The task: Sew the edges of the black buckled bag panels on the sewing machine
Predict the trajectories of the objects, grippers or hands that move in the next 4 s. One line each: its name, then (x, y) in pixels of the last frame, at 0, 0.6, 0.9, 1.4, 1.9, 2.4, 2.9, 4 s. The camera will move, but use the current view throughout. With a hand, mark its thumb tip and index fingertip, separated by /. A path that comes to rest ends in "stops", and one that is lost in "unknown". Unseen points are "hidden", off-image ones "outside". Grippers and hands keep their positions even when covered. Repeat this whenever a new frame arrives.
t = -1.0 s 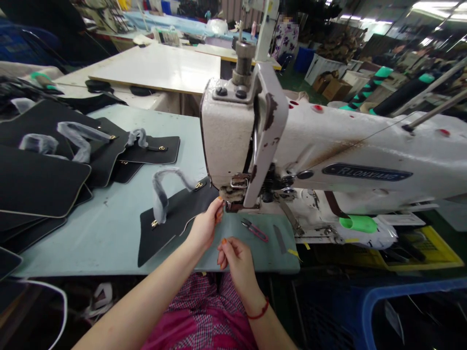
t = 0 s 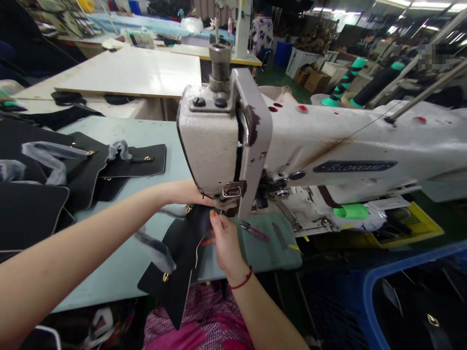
black buckled bag panel with wrapped handle: (180, 253) (205, 272) (226, 276) (214, 260) (217, 270) (213, 269) (212, 259) (207, 233)
left hand: (215, 191)/(213, 186) (219, 209)/(221, 200) (223, 207)/(224, 197) (199, 248)/(197, 232) (216, 244)/(215, 244) (214, 241)/(211, 237) (213, 225)/(211, 222) (209, 199)/(209, 193)
right hand: (212, 213)/(206, 225) (218, 216)/(225, 232) (221, 217)/(229, 230) (226, 253)/(223, 249) (228, 255)/(230, 269) (227, 253)/(229, 271) (225, 235)/(225, 250) (223, 213)/(223, 230)

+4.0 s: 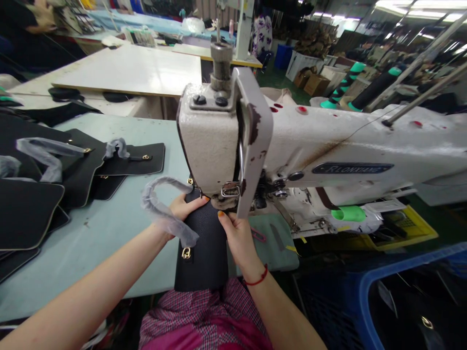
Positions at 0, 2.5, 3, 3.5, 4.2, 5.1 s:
black buckled bag panel with wrapped handle: (204, 233) hidden hidden (193, 220) (202, 219) (202, 220)
right hand: (221, 213)/(220, 230) (221, 208)/(210, 217) (219, 219)/(209, 225) (213, 217)/(216, 233) (217, 216)/(227, 234) (216, 217)/(225, 234)

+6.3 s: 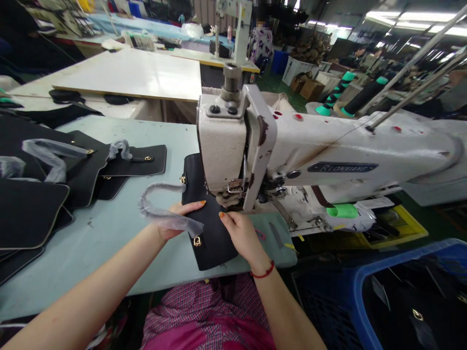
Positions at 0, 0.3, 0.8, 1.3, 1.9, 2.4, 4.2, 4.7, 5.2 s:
black buckled bag panel with wrapped handle: (208, 214) (206, 216) (209, 221) (209, 220) (208, 216) (208, 209) (201, 205) (199, 198) (192, 190)
left hand: (205, 209)/(207, 201) (210, 216)/(210, 207) (214, 219)/(211, 208) (216, 219)/(211, 208) (212, 211)/(209, 202) (207, 197)/(208, 192) unknown
right hand: (222, 213)/(226, 230) (235, 210)/(238, 219) (234, 208)/(240, 218) (234, 208)/(240, 218) (232, 209)/(236, 223) (226, 211)/(235, 228) (224, 228)/(222, 241) (223, 213)/(220, 226) (224, 214)/(218, 223)

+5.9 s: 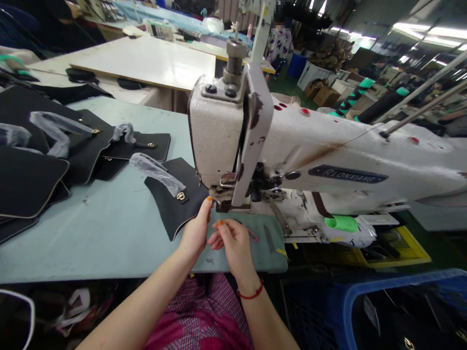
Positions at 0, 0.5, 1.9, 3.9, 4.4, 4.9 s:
black buckled bag panel with wrapped handle: (178, 194) (170, 204) (160, 222) (161, 201) (162, 196) (151, 199)
right hand: (219, 221)/(212, 229) (228, 217)/(222, 222) (217, 203)/(226, 221) (218, 206)/(211, 225) (217, 199)/(207, 211) (216, 201)/(208, 212)

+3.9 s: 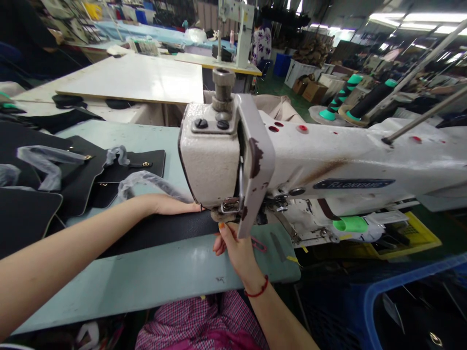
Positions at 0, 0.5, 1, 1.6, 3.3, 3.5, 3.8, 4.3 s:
black buckled bag panel with wrapped handle: (162, 226) (162, 220) (152, 224) (149, 225) (160, 283) (167, 282) (187, 299) (218, 298)
left hand: (199, 207)/(195, 206) (186, 213)/(185, 212) (212, 213)/(210, 231) (215, 217)/(211, 225) (210, 207)/(217, 199) unknown
right hand: (222, 223)/(217, 244) (220, 215)/(211, 228) (219, 218)/(212, 230) (214, 247)/(209, 259) (210, 220)/(207, 238) (211, 223)/(210, 240) (214, 225)/(218, 242) (219, 228)/(229, 243)

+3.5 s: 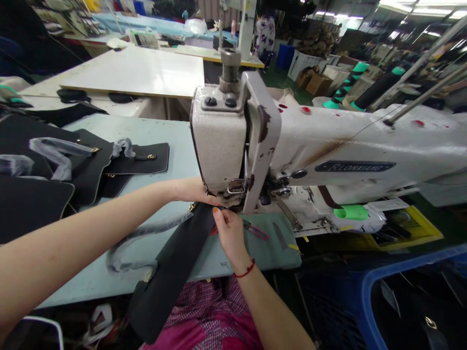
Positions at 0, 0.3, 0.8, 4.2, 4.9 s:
black buckled bag panel with wrapped handle: (175, 264) (194, 280) (223, 279) (203, 162) (203, 162)
black buckled bag panel with wrapped handle: (136, 158) (136, 158) (136, 158) (132, 154) (142, 282)
right hand: (215, 210)/(215, 227) (219, 213)/(222, 229) (224, 215)/(233, 229) (185, 238)/(185, 230) unknown

